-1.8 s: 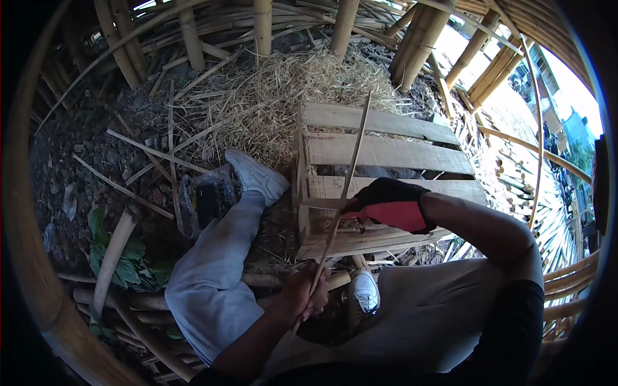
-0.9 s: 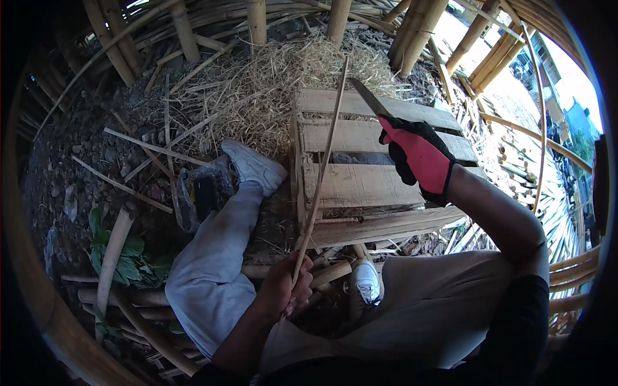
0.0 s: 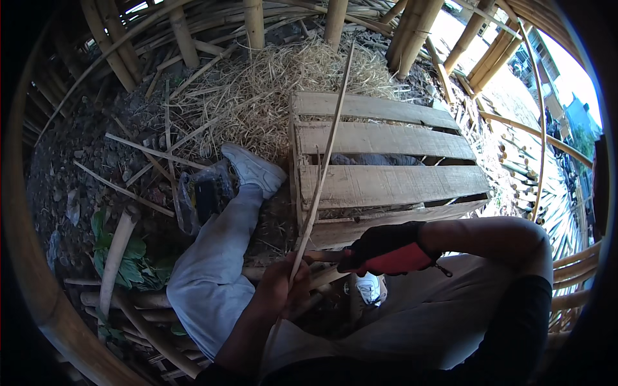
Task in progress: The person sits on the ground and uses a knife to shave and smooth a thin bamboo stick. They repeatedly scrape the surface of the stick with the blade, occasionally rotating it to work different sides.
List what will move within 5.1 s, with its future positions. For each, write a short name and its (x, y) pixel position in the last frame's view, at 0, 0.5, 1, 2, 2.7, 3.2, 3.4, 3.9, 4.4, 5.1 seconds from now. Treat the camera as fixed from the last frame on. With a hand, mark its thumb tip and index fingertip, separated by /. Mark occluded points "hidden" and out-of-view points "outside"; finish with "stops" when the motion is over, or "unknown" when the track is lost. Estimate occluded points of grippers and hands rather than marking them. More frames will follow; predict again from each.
thin bamboo stick: (317, 198) (309, 210) (326, 220) (331, 223) (327, 222) (335, 200) (335, 211) (336, 216) (325, 216) (324, 216)
pink-handled knife: (340, 257) (395, 133) (388, 133) (372, 135) (353, 173) (324, 208) (316, 228) (307, 284) (307, 314) (390, 120)
left hand: (286, 250)/(298, 276) (294, 255)/(304, 247) (310, 275)/(311, 234) (322, 288)/(326, 250) (315, 283)/(319, 251) (326, 279)/(325, 272) (325, 284)/(328, 275) (326, 293)/(326, 273) (319, 280)/(317, 267) (318, 280)/(315, 272)
right hand: (357, 206)/(355, 215) (400, 144)/(404, 162) (395, 144)/(399, 164) (382, 167)/(362, 171) (340, 197)/(337, 199) (335, 240)/(318, 225) (338, 253)/(307, 256) (328, 300)/(310, 284) (343, 295)/(324, 283) (384, 144)/(363, 128)

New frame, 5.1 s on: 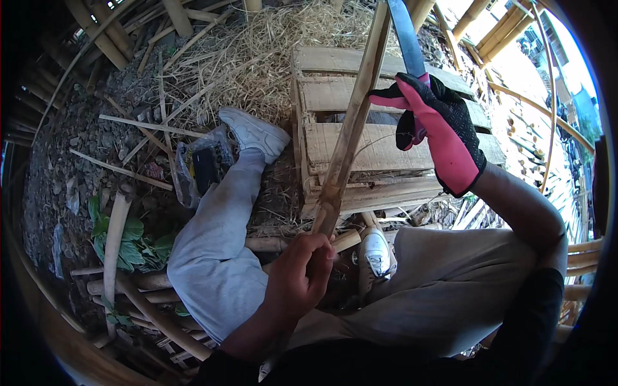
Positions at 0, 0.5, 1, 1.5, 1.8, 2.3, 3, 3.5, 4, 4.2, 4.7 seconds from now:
thin bamboo stick: (337, 179) (358, 178) (337, 166) (324, 160) (330, 165) (322, 163) (324, 163) (328, 168) (338, 165) stops
pink-handled knife: (417, 69) (369, 119) (389, 94) (353, 125) (355, 136) (377, 70) (347, 127) (359, 87) (395, 34) (344, 134) (412, 33)
left hand: (331, 253)/(327, 244) (321, 246)/(337, 260) (301, 229)/(312, 258) (295, 225)/(306, 255) (299, 226)/(311, 257) (298, 228)/(309, 258) (299, 224)/(312, 255) (307, 235)/(312, 257) (309, 226)/(319, 256) (305, 228)/(317, 258) (312, 234)/(318, 256)
right hand: (410, 96)/(385, 77) (367, 138)/(357, 127) (400, 100)/(399, 122) (365, 142)/(359, 148) (370, 131)/(381, 153) (380, 102)/(384, 123) (364, 132)/(364, 151) (375, 88)/(391, 112) (395, 60)/(401, 87) (369, 127)/(374, 147) (409, 55)/(414, 76)

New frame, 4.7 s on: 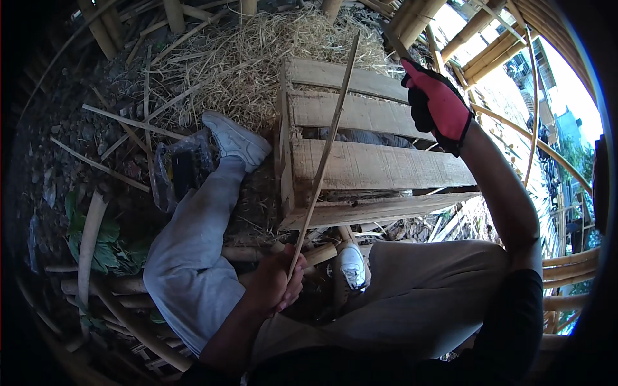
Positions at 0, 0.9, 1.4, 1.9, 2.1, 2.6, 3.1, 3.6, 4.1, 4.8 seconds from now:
pink-handled knife: (406, 58) (333, 159) (333, 149) (333, 149) (334, 147) stops
left hand: (292, 249)/(297, 271) (293, 247)/(300, 276) (290, 240)/(301, 269) (295, 249)/(301, 270) (295, 247)/(301, 269) (300, 257)/(301, 222) (306, 266)/(317, 231) (309, 265)/(312, 248) (308, 265)/(313, 250) (310, 263)/(308, 246)
right hand: (400, 79)/(402, 100) (364, 153)/(371, 170) (344, 161)/(352, 157) (338, 159)/(357, 158) (336, 159)/(355, 153) (344, 162)/(359, 154) stops

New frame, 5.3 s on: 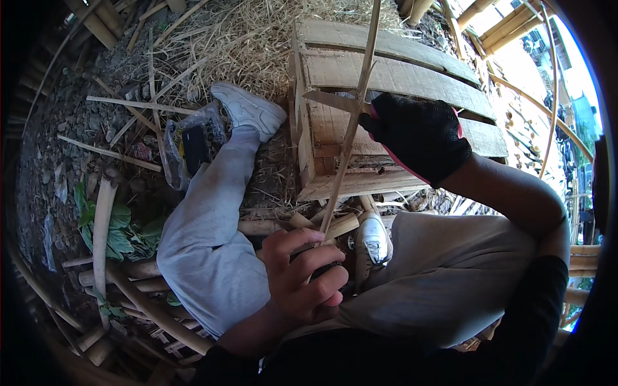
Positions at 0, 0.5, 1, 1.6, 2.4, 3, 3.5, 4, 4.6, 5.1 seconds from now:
left hand: (345, 289)/(342, 273) (340, 278)/(339, 274) (317, 285)/(326, 281) (328, 290)/(326, 284) (322, 289)/(319, 287) (321, 290)/(315, 288) (319, 289)/(314, 288) (317, 290)/(314, 287) (316, 288)/(312, 286) (319, 290)/(305, 288)

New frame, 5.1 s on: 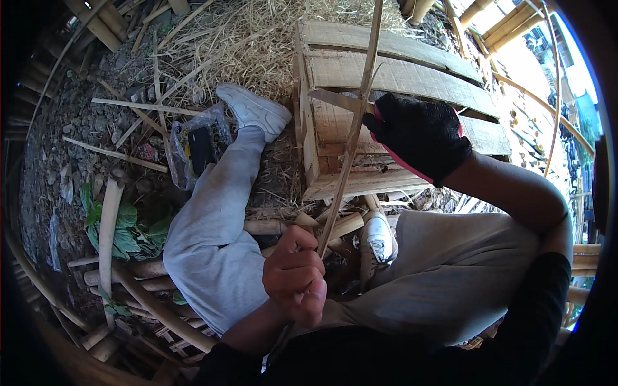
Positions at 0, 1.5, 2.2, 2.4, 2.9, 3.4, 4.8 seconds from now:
left hand: (323, 286)/(309, 285) (328, 263)/(321, 282) (339, 277)/(321, 286) (341, 278)/(317, 286) (342, 268)/(327, 257) (334, 242)/(323, 217) (327, 228)/(337, 238)
right hand: (371, 122)/(388, 121) (372, 123)/(388, 121) (371, 121)/(387, 120) (372, 120)/(389, 119) (372, 121)/(388, 120) (371, 122)/(387, 120) (366, 113)/(376, 103)

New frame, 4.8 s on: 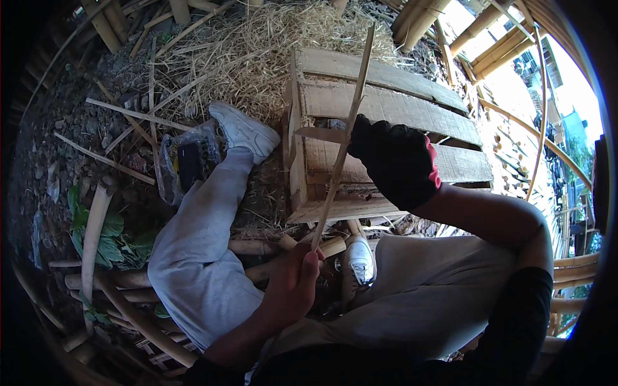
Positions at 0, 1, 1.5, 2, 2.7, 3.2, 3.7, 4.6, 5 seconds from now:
thin bamboo stick: (335, 180) (333, 179) (335, 178) (335, 178) (334, 185) (337, 192) (339, 190) stops
pink-handled knife: (344, 137) (345, 137) (347, 136) (348, 137) (351, 138) (355, 139) (356, 138) (414, 64) (377, 109)
left hand: (312, 251)/(321, 261) (309, 247)/(316, 263) (313, 249)/(317, 262) (312, 249)/(316, 260) (315, 248)/(308, 211) (320, 257)/(324, 214) (319, 255)/(322, 217) (328, 259)/(327, 218) (322, 253)/(321, 234)
right hand: (354, 144)/(364, 134) (347, 147)/(365, 135) (358, 144)/(363, 144) (355, 146)/(365, 139) (357, 144)/(369, 152) (363, 150)/(370, 163) (367, 149)/(360, 139) (421, 76)/(409, 91) (385, 122)/(381, 139)

